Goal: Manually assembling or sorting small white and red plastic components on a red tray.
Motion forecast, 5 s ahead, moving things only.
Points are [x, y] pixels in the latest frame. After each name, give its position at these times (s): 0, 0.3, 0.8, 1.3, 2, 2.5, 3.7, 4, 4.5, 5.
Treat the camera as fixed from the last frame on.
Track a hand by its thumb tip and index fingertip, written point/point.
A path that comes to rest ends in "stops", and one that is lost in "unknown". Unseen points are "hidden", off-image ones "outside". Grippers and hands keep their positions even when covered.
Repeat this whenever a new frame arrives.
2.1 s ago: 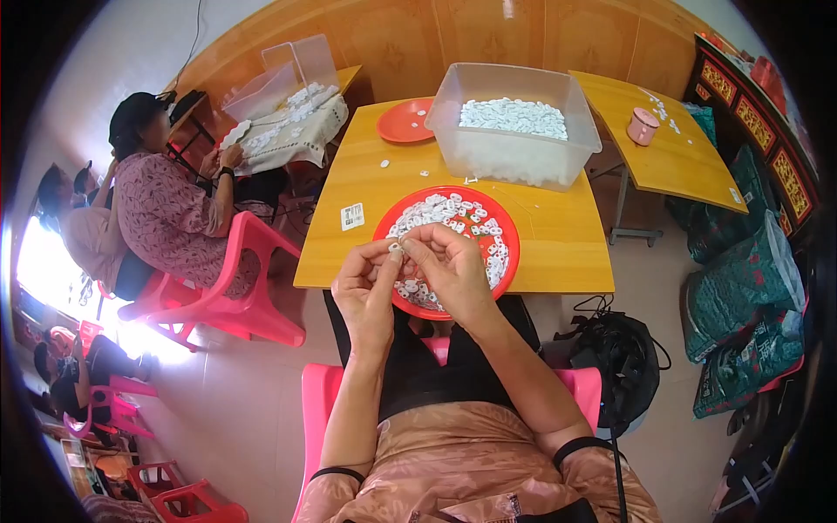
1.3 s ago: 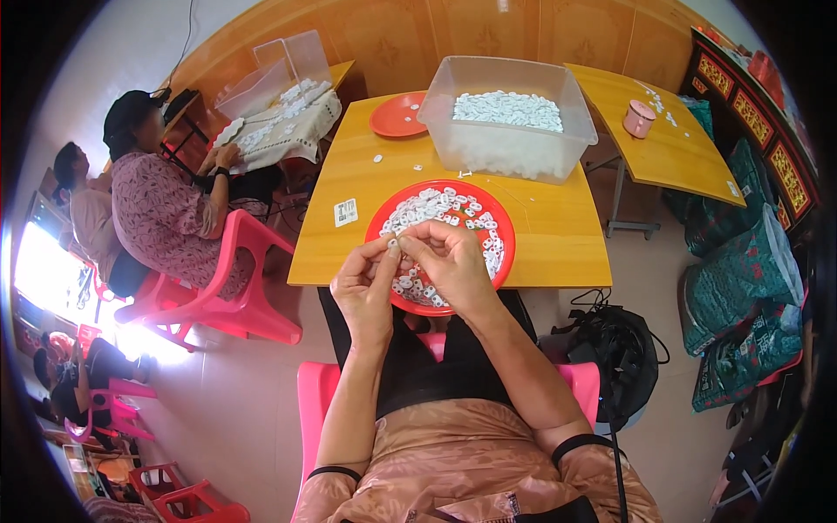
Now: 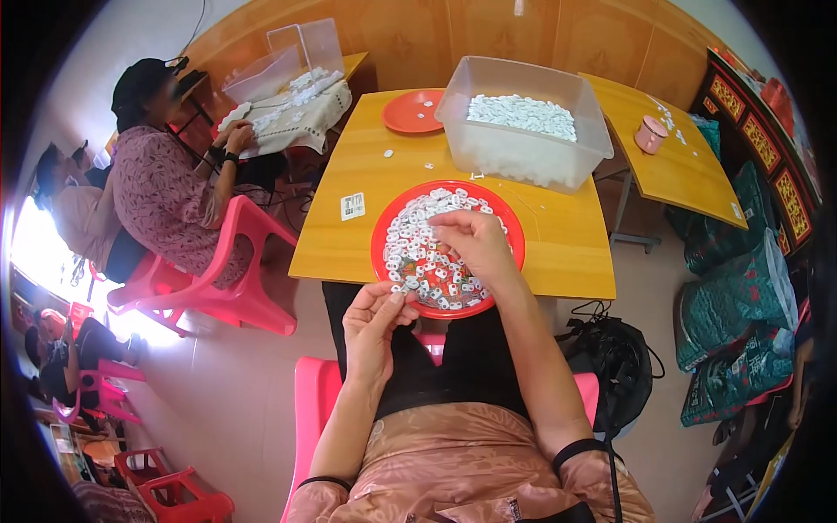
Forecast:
small white plastic insert: [396, 289] [389, 275] [379, 281] [375, 279] [384, 293] [371, 285] [343, 270] [329, 300] hidden hidden
white two-hole plastic shell: hidden [394, 266] [391, 266] [387, 266] [389, 286] [372, 282] [343, 270] [329, 300] hidden hidden
left hand: [395, 307]/[397, 298] [392, 293]/[392, 281] [378, 299]/[377, 288] [380, 296]/[377, 288] [393, 307]/[404, 276] [375, 298]/[387, 275] [357, 294]/[381, 273] [394, 275]/[411, 262] [385, 300]/[381, 302] [429, 326]/[429, 320]
right hand: [446, 243]/[442, 235] [411, 273]/[400, 267] [409, 273]/[398, 267] [403, 277]/[394, 266] [406, 296]/[423, 278] [391, 293]/[393, 299] [391, 301]/[386, 301] [413, 275]/[405, 279] [434, 257]/[439, 273] [496, 226]/[498, 234]

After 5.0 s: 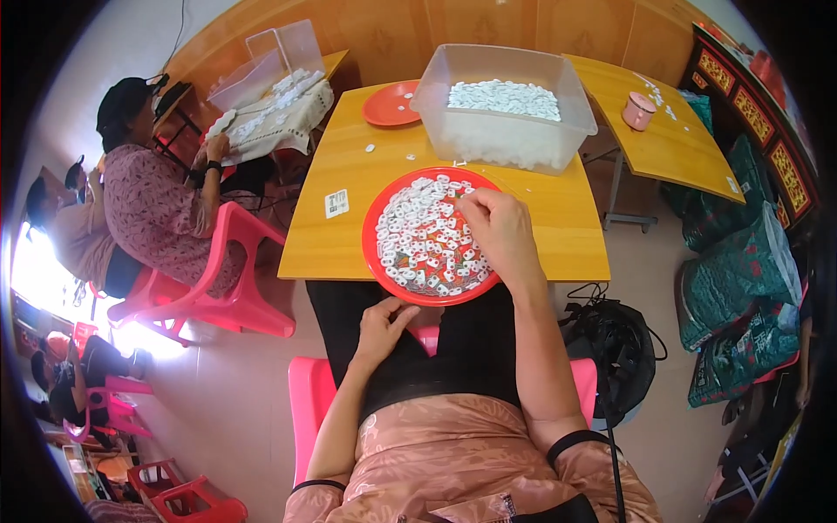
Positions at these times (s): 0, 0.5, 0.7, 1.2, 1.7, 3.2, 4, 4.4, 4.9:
left hand: [415, 320]/[415, 314] [412, 312]/[421, 307] [398, 314]/[406, 309] [404, 319]/[411, 316] [394, 377]/[395, 370] [357, 405]/[356, 402] [450, 215]/[460, 209] [466, 217]/[467, 211] [471, 217]/[470, 211]
right hand: [469, 213]/[473, 221] [460, 252]/[457, 251] [454, 255]/[450, 257] [454, 236]/[455, 236] [376, 352]/[400, 346] [412, 291]/[437, 288] [416, 305]/[445, 304] stops

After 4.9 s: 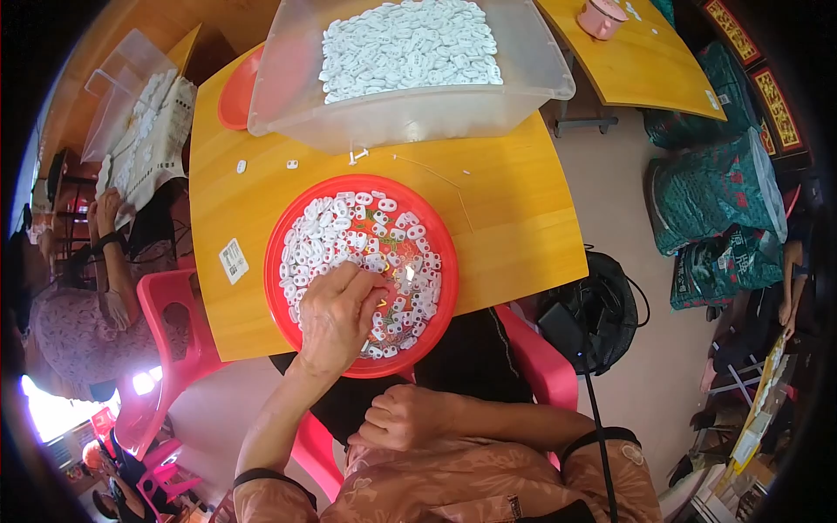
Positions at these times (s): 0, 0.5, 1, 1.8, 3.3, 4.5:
small white plastic insert: hidden hidden hidden hidden [361, 317] [374, 333]
left hand: [383, 305]/[380, 300] [379, 314]/[378, 307] [378, 319]/[384, 314] [355, 376]/[359, 374] [355, 345]/[356, 336] [373, 347]/[370, 332]
right hand: [364, 452]/[393, 439] [360, 440]/[400, 433] [360, 434]/[401, 433] [386, 387]/[366, 368] [386, 371]/[385, 360] [402, 343]/[393, 338]

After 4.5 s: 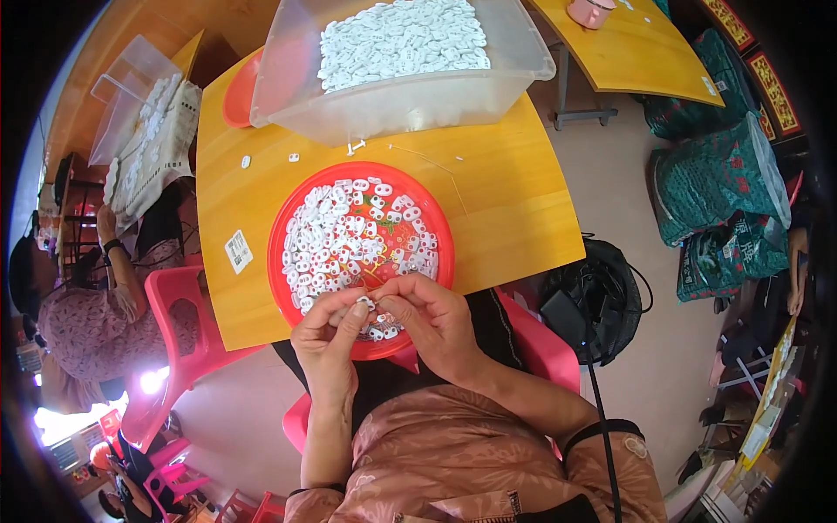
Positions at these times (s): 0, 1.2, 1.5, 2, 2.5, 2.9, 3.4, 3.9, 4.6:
small white plastic insert: [366, 303] [372, 307] [373, 306] [378, 300] [381, 297] [355, 302] [345, 312] [337, 331] [294, 391]
left hand: [365, 318]/[362, 302] [371, 322]/[369, 308] [375, 321]/[372, 307] [379, 319]/[374, 306] [381, 317]/[374, 306] [361, 322]/[355, 309] [341, 330]/[339, 315] [334, 351]/[331, 335] [296, 409]/[294, 393]
right hand: [392, 312]/[384, 307] [395, 315]/[387, 310] [395, 315]/[389, 310] [396, 314]/[391, 310] [399, 314]/[397, 305] [401, 290]/[402, 278] [409, 230]/[414, 230] [392, 245]/[394, 242] [340, 405]/[311, 385]

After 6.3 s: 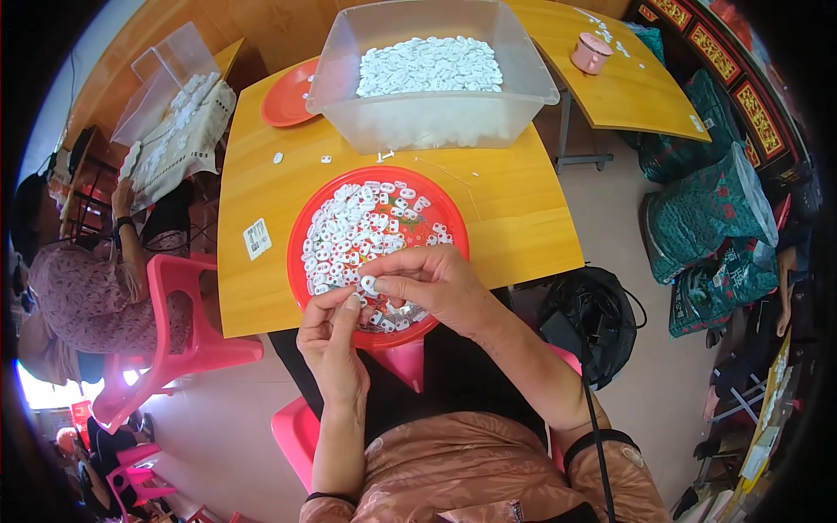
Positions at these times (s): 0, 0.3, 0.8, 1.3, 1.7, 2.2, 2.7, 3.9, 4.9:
small white plastic insert: [360, 299] [363, 301] [371, 296] [371, 294] [373, 296] [366, 301] [364, 302] [370, 311] [393, 30]
white two-hole plastic shell: [369, 284] [371, 288] [371, 288] [371, 289] [373, 293] [366, 299] [364, 302] [370, 311] [393, 30]
left hand: [354, 312]/[350, 301] [357, 312]/[354, 302] [370, 313]/[359, 302] [369, 310]/[361, 292] [375, 311]/[387, 287] [368, 317]/[379, 290] [354, 328]/[370, 293] [359, 329]/[378, 296] [345, 51]/[360, 73]
right hand: [382, 294]/[366, 283] [383, 297]/[367, 287] [388, 297]/[373, 285] [389, 302]/[375, 288] [390, 302]/[408, 290] [381, 313]/[382, 325] [375, 323]/[379, 331] [377, 340]/[388, 325] [378, 386]/[414, 385]

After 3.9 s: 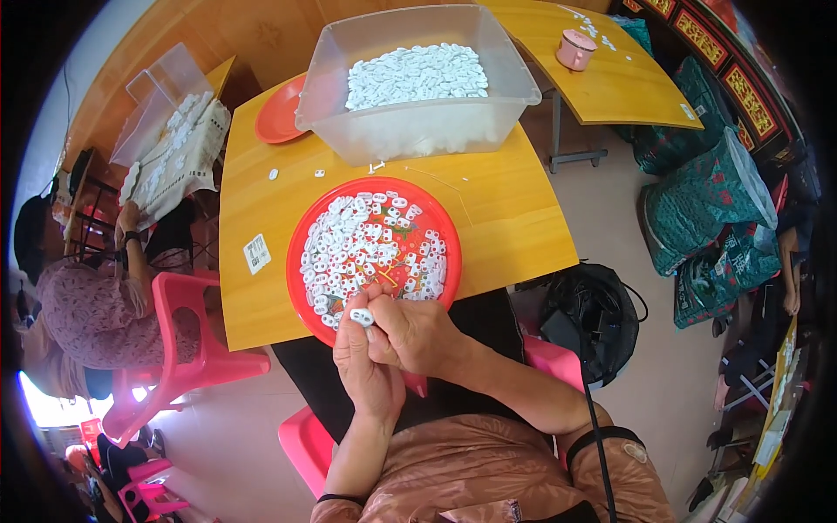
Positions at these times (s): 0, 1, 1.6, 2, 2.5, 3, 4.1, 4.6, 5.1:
small white plastic insert: [361, 316] [363, 49] hidden hidden hidden hidden hidden hidden hidden
white two-hole plastic shell: [361, 316] [363, 49] hidden hidden hidden hidden hidden hidden hidden
small white plastic insert: hidden hidden hidden [423, 232] [362, 291] hidden [366, 288] [365, 286] [353, 274]
left hand: [350, 333]/[369, 302] [317, 75]/[338, 92] [432, 259]/[429, 248] [421, 248]/[418, 244] [353, 304]/[356, 291] [385, 291]/[384, 286] [373, 300]/[385, 299] [361, 298]/[361, 283] [353, 291]/[350, 277]
right hand: [369, 344]/[379, 329] [372, 388]/[406, 386] [372, 394]/[405, 385] [389, 342]/[417, 343] [420, 270]/[422, 266] [413, 275]/[419, 274] [390, 309]/[381, 293] [394, 292]/[390, 285] [387, 299]/[380, 294]

